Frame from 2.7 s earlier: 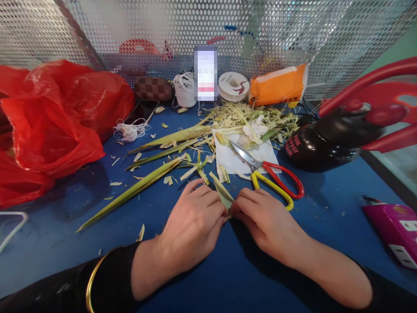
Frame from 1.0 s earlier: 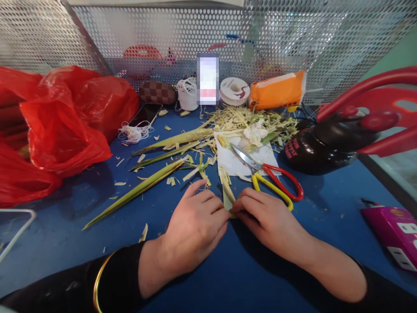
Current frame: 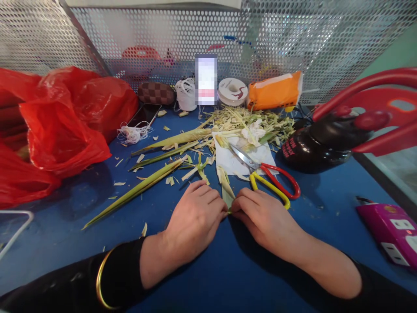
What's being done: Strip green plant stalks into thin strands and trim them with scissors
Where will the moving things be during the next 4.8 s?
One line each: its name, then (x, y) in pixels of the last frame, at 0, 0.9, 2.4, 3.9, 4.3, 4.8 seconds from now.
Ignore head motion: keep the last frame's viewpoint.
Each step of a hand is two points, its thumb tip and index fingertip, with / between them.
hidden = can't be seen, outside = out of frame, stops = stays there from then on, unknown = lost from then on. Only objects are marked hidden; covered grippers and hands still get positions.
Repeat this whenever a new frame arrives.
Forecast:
pale green leaf strip: (227, 194) (219, 236) (201, 227) (217, 244) (216, 244) (217, 251)
left hand: (227, 209)/(224, 215) (227, 220)/(227, 225) (209, 207)/(208, 211) (212, 257)/(211, 268) (213, 267)/(218, 272) (217, 254)/(220, 254)
right hand: (238, 209)/(236, 216) (231, 224)/(234, 224) (220, 208)/(212, 213) (233, 256)/(231, 263) (234, 258)/(226, 264) (228, 246)/(227, 258)

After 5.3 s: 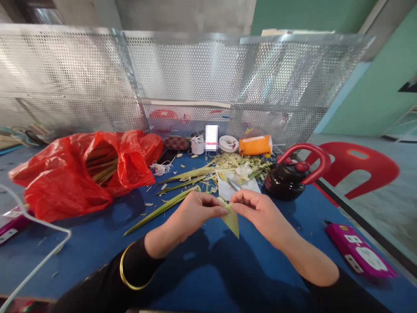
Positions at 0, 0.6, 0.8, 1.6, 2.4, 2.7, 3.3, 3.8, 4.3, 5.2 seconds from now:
pale green leaf strip: (230, 217) (233, 222) (230, 215) (223, 194) (213, 184) (216, 188) (218, 196) (221, 199) (219, 203) (218, 201)
red and yellow scissors: (240, 189) (240, 189) (240, 189) (249, 197) (249, 222) (243, 222) (241, 225) (240, 226) (241, 227) (256, 214)
left hand: (229, 211)/(227, 215) (227, 211)/(224, 217) (227, 211)/(224, 214) (217, 198)/(211, 201) (207, 192)/(205, 195) (213, 194)/(209, 198) (218, 198)/(215, 202) (222, 202)/(219, 206) (222, 204)/(219, 206) (218, 202)/(216, 204)
right hand: (232, 206)/(232, 209) (226, 213)/(229, 217) (230, 210)/(234, 216) (269, 215)/(257, 195) (259, 249)/(247, 216) (250, 251)/(243, 218) (243, 242)/(239, 221) (245, 248)/(238, 223) (242, 243)/(238, 225) (256, 227)/(255, 208)

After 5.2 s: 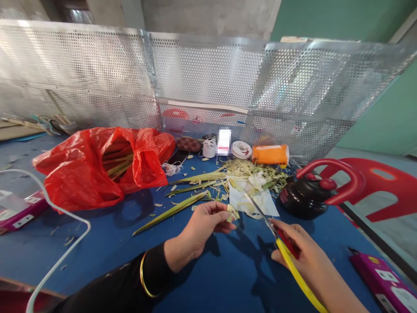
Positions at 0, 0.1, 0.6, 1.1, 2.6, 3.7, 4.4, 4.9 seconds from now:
pale green leaf strip: (233, 211) (234, 212) (234, 212) (236, 215) (188, 194) (193, 202) (193, 206) (193, 201)
red and yellow scissors: (274, 230) (278, 228) (279, 226) (268, 246) (257, 219) stops
left hand: (233, 213)/(229, 214) (234, 213)/(229, 214) (238, 215)/(232, 217) (241, 224)/(238, 224) (189, 194)/(191, 192) (195, 202)/(192, 197) (196, 209)/(197, 212) (197, 202)/(196, 211)
right hand: (271, 245)/(270, 223) (275, 240)/(271, 225) (276, 240)/(275, 220) (266, 271)/(259, 239) (192, 190)/(188, 188) (197, 204)/(191, 206) (197, 205)/(196, 211) (196, 176)/(192, 179)

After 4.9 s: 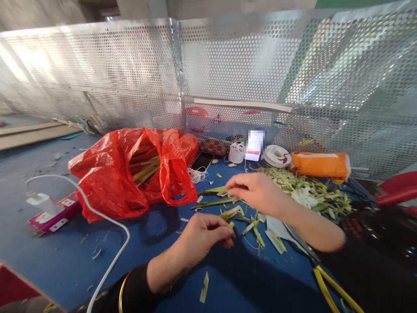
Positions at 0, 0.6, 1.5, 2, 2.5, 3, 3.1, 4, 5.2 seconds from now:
pale green leaf strip: (231, 226) (230, 224) (223, 197) (229, 183) (230, 186) (225, 184) (225, 184) (246, 201) (198, 232)
tangled white string bundle: (197, 175) (199, 176) (202, 177) hidden hidden hidden hidden (206, 183) (206, 183)
length of white string: hidden hidden (220, 169) (253, 180) (247, 187) (250, 184) (250, 185) (259, 197) (195, 270)
left hand: (238, 229)/(235, 239) (238, 227)/(234, 239) (225, 198)/(227, 204) (232, 188)/(230, 194) (233, 190)/(231, 194) (230, 187)/(226, 191) (229, 186)/(225, 190) (240, 196)/(244, 201) (202, 239)/(202, 241)

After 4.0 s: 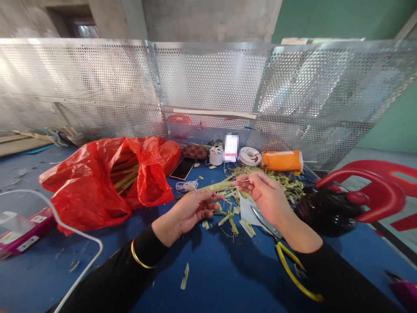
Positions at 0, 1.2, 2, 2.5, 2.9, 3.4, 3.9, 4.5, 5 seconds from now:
pale green leaf strip: (220, 197) (176, 228) (174, 229) (172, 227) (202, 228) (272, 221) (258, 221) (244, 205) (258, 229)
red and yellow scissors: (278, 238) hidden (204, 246) (224, 184) (246, 192) (250, 190) stops
length of white string: (228, 191) (174, 261) (171, 268) (171, 270) (193, 269) (265, 250) (257, 242) (265, 238) (260, 236)
left hand: (214, 193)/(218, 197) (180, 233)/(181, 236) (177, 233)/(179, 241) (174, 229)/(177, 238) (206, 231)/(206, 241) (277, 228)/(279, 241) (262, 227)/(263, 239) (252, 210)/(251, 217) (269, 238)/(264, 250)

